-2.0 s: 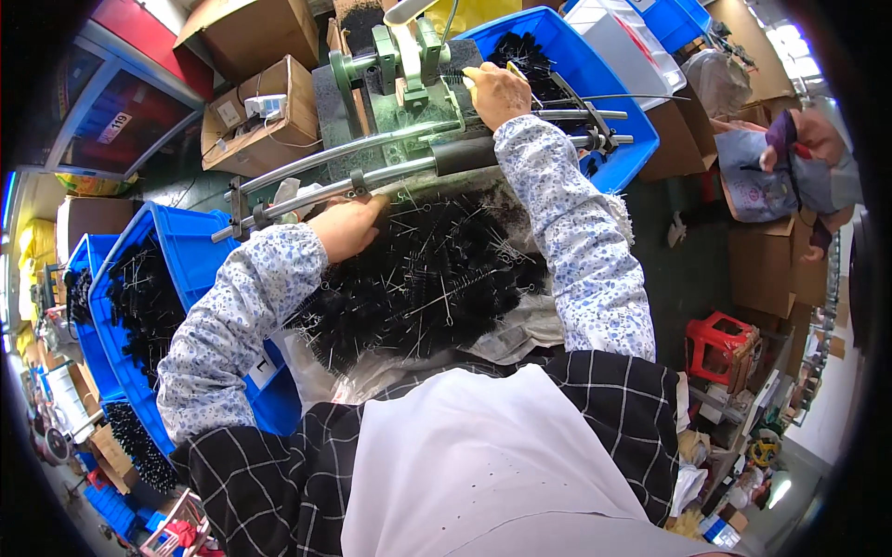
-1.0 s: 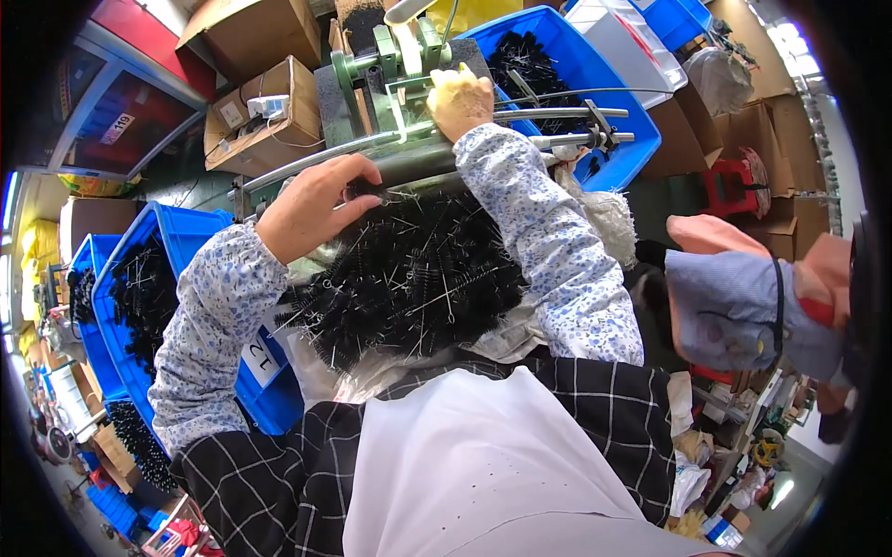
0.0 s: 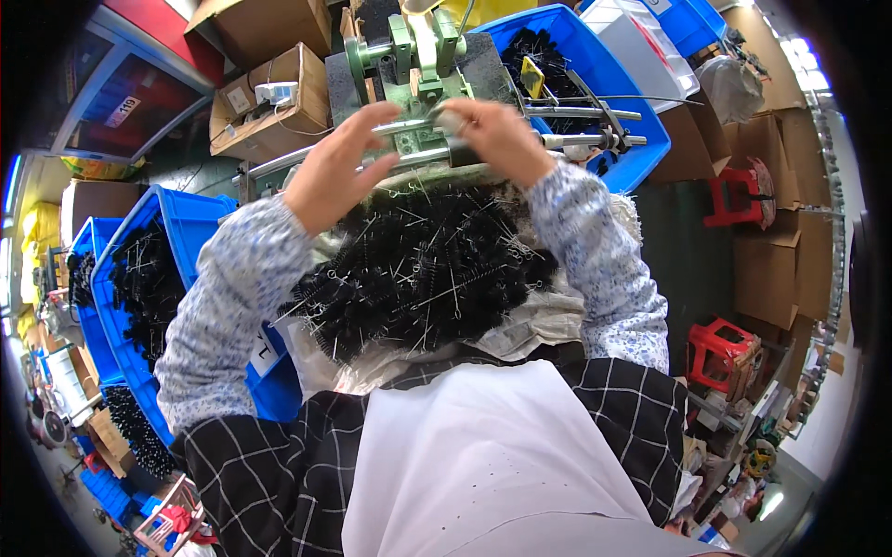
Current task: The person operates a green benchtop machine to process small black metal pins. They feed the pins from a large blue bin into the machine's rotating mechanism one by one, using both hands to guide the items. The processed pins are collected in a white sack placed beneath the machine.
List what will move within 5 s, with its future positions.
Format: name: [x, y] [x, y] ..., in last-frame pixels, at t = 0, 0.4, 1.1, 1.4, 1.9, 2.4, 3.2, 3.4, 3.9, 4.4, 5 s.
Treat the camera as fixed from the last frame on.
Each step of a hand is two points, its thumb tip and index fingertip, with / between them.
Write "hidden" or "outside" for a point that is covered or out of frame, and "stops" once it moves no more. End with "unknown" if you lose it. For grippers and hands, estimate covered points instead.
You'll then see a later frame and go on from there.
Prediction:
black bristle wire brush: [436, 114] [465, 66] [475, 66] [415, 75] [475, 65] hidden hidden hidden hidden hidden hidden
black bristle wire brush: hidden [345, 250] [345, 181] [356, 173] [367, 170] [411, 134] [455, 67] [465, 63] [418, 75] [474, 66] hidden
black bristle wire brush: hidden hidden hidden hidden hidden hidden [343, 213] [340, 200] [357, 181] [375, 169] [458, 80]
sliding machine carriage with black grip: [471, 152] [471, 152] [481, 145] [414, 158] [487, 144] [481, 145] [472, 147] [473, 147] [415, 156] [487, 145] [474, 148]
left hand: [390, 166]/[388, 127] [344, 271]/[351, 241] [351, 199]/[352, 165] [363, 190]/[363, 158] [356, 178]/[366, 155] [413, 153]/[416, 122] [356, 229]/[354, 213] [347, 219]/[345, 196] [357, 201]/[356, 175] [371, 184]/[374, 161] [373, 207]/[391, 171]
right hand: [447, 115]/[447, 106] [483, 74]/[480, 64] [490, 82]/[497, 61] [442, 83]/[447, 74] [502, 63]/[499, 58] [436, 136]/[427, 131] [471, 69]/[465, 62] [479, 76]/[488, 55] [442, 84]/[446, 73] [509, 60]/[503, 56] [468, 96]/[463, 85]

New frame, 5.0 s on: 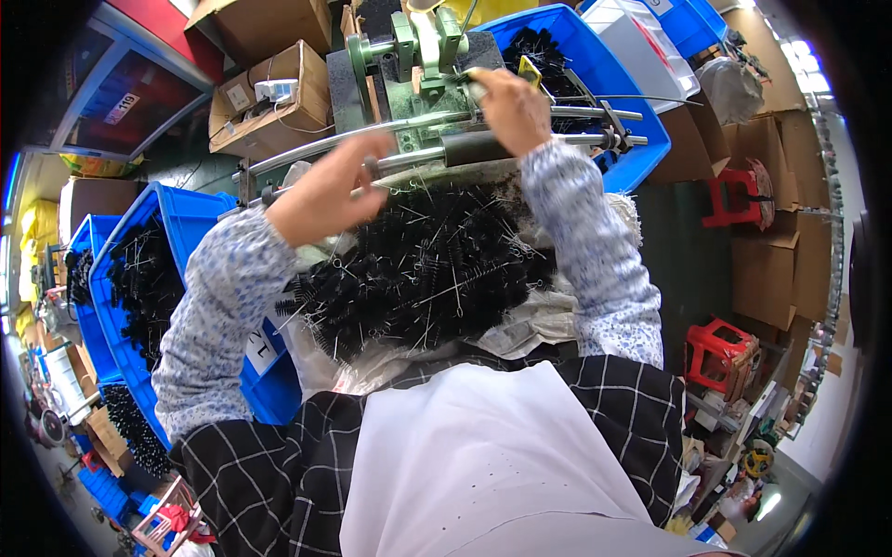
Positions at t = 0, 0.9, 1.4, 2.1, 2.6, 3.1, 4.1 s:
black bristle wire brush: [461, 78] [475, 65] [426, 72] hidden hidden hidden hidden
black bristle wire brush: hidden [351, 197] [370, 186] [413, 138] [467, 66] [461, 62] [470, 67]
black bristle wire brush: hidden hidden hidden hidden [395, 272] [385, 227] [365, 166]
sliding machine carriage with black grip: [477, 146] [479, 147] [424, 153] [477, 146] stops
left hand: [375, 205]/[394, 168] [358, 219]/[367, 193] [363, 199]/[377, 173] [406, 154]/[404, 126] [382, 288]/[403, 255] [384, 246]/[395, 216] [351, 182]/[372, 155]
right hand: [471, 95]/[466, 83] [489, 81]/[494, 60] [454, 81]/[458, 74] [534, 58]/[540, 45] [487, 75]/[483, 69] [473, 70]/[469, 57] [490, 72]/[493, 67]

